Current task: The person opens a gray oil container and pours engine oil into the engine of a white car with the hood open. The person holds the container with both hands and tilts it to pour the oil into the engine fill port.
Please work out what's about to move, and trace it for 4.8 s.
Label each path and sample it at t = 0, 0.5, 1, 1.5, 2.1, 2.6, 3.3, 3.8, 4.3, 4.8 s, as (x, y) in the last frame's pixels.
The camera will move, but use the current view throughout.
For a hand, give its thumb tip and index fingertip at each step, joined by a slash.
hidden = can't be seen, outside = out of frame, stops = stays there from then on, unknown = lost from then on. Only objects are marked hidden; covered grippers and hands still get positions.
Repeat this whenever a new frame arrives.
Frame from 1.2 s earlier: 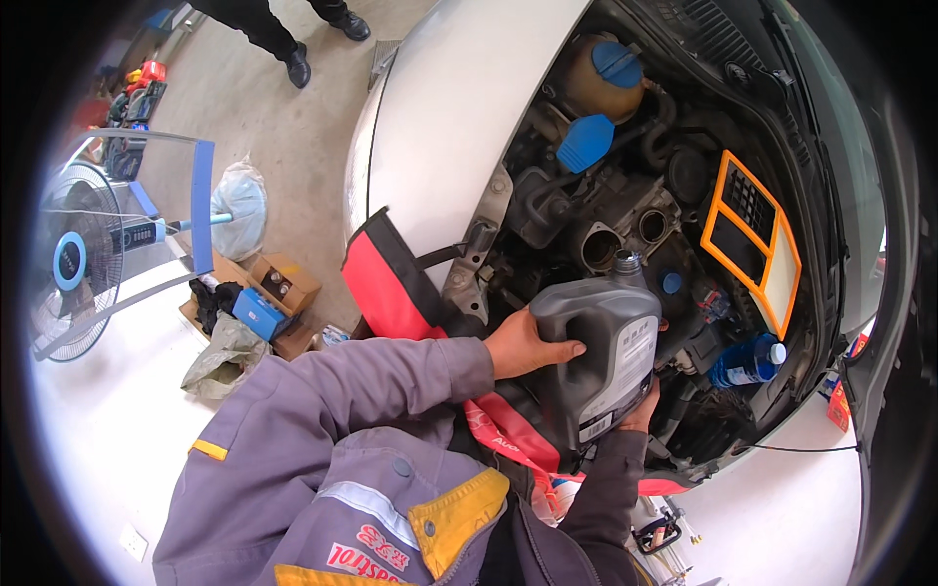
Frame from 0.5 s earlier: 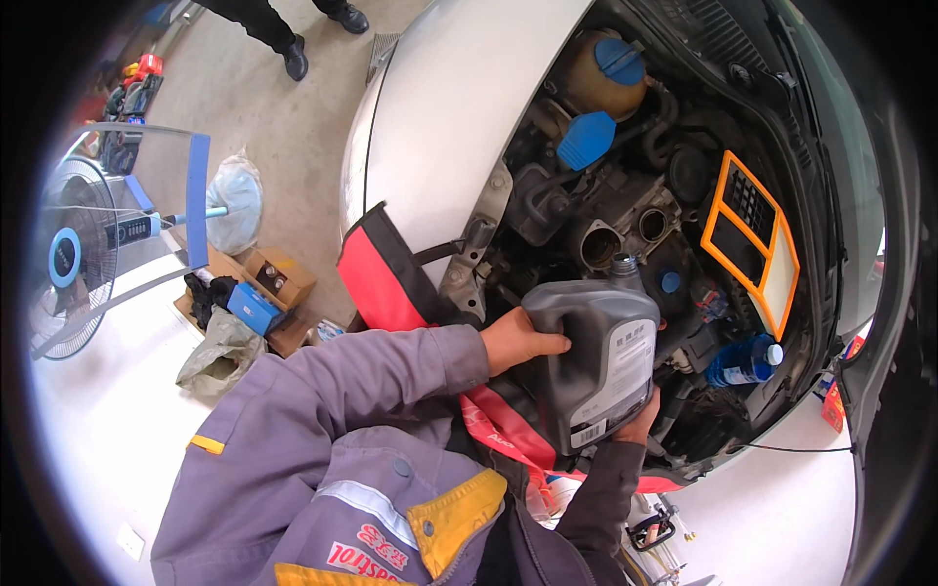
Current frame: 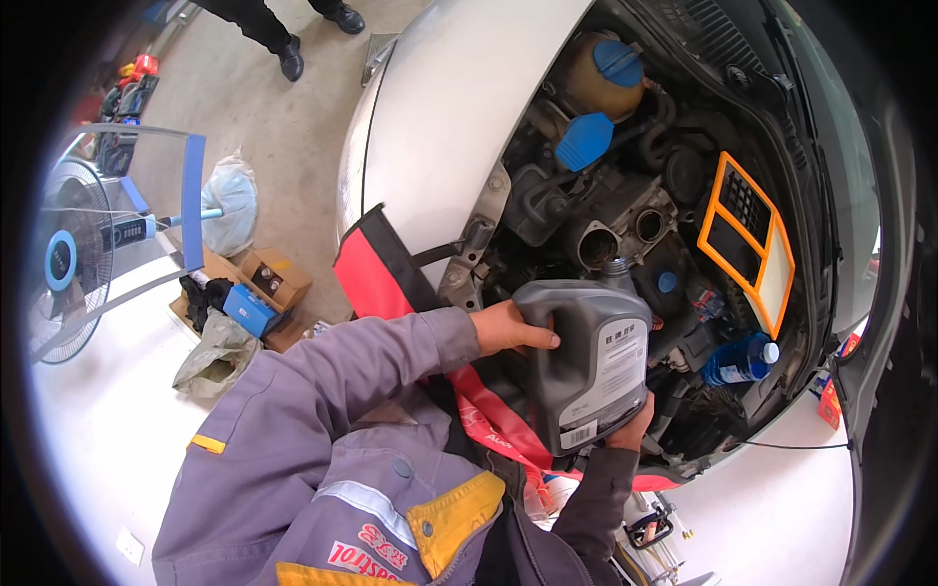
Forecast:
gray engine oil container: (585, 359) (583, 360) (582, 361) (580, 360) (581, 362) (581, 362) (584, 359) (601, 347) (609, 341) (616, 421)
left hand: (560, 341)/(556, 331) (554, 340)/(549, 332) (551, 341)/(546, 333) (549, 337)/(545, 330) (550, 338)/(547, 331) (550, 337)/(547, 331) (553, 338)/(549, 330) (568, 360)/(574, 335) (579, 395)/(584, 331) (570, 485)/(589, 447)
right hand: (645, 386)/(628, 371) (644, 390)/(626, 375) (643, 395)/(627, 379) (641, 394)/(625, 380) (641, 398)/(626, 383) (642, 399)/(627, 385) (641, 396)/(626, 380) (641, 373)/(626, 353) (644, 354)/(629, 331) (652, 385)/(647, 354)

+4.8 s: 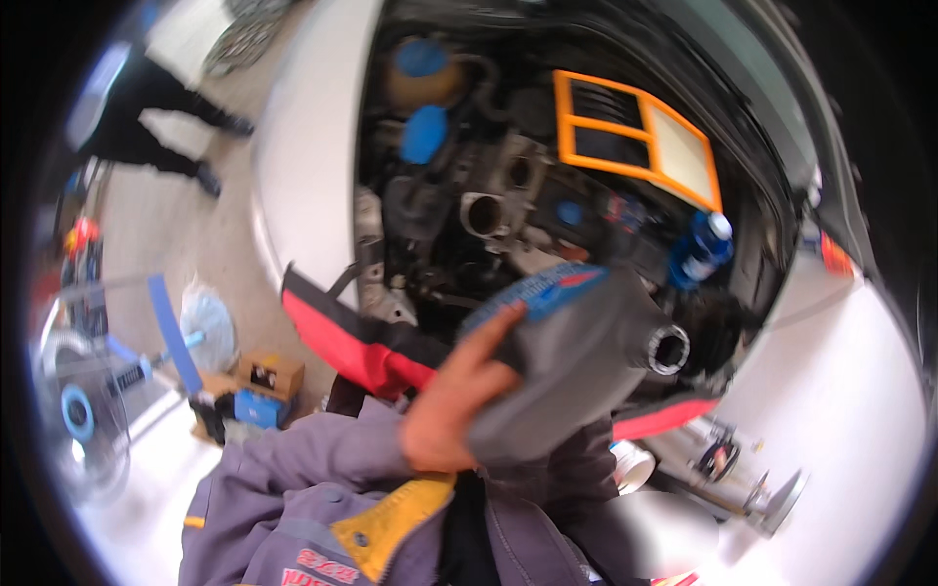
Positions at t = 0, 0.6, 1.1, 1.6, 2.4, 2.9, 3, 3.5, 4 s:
gray engine oil container: (564, 359) (282, 345) (290, 486) (488, 415) (554, 318) (553, 313) (553, 312) (544, 312) (537, 310)
right hand: (604, 314)/(585, 287) (507, 425)/(509, 342) (501, 468)/(490, 402) (546, 440)/(544, 405) (615, 340)/(587, 324) (627, 329)/(613, 320) (621, 327)/(607, 315) (621, 318)/(608, 312) (641, 311)/(634, 308)

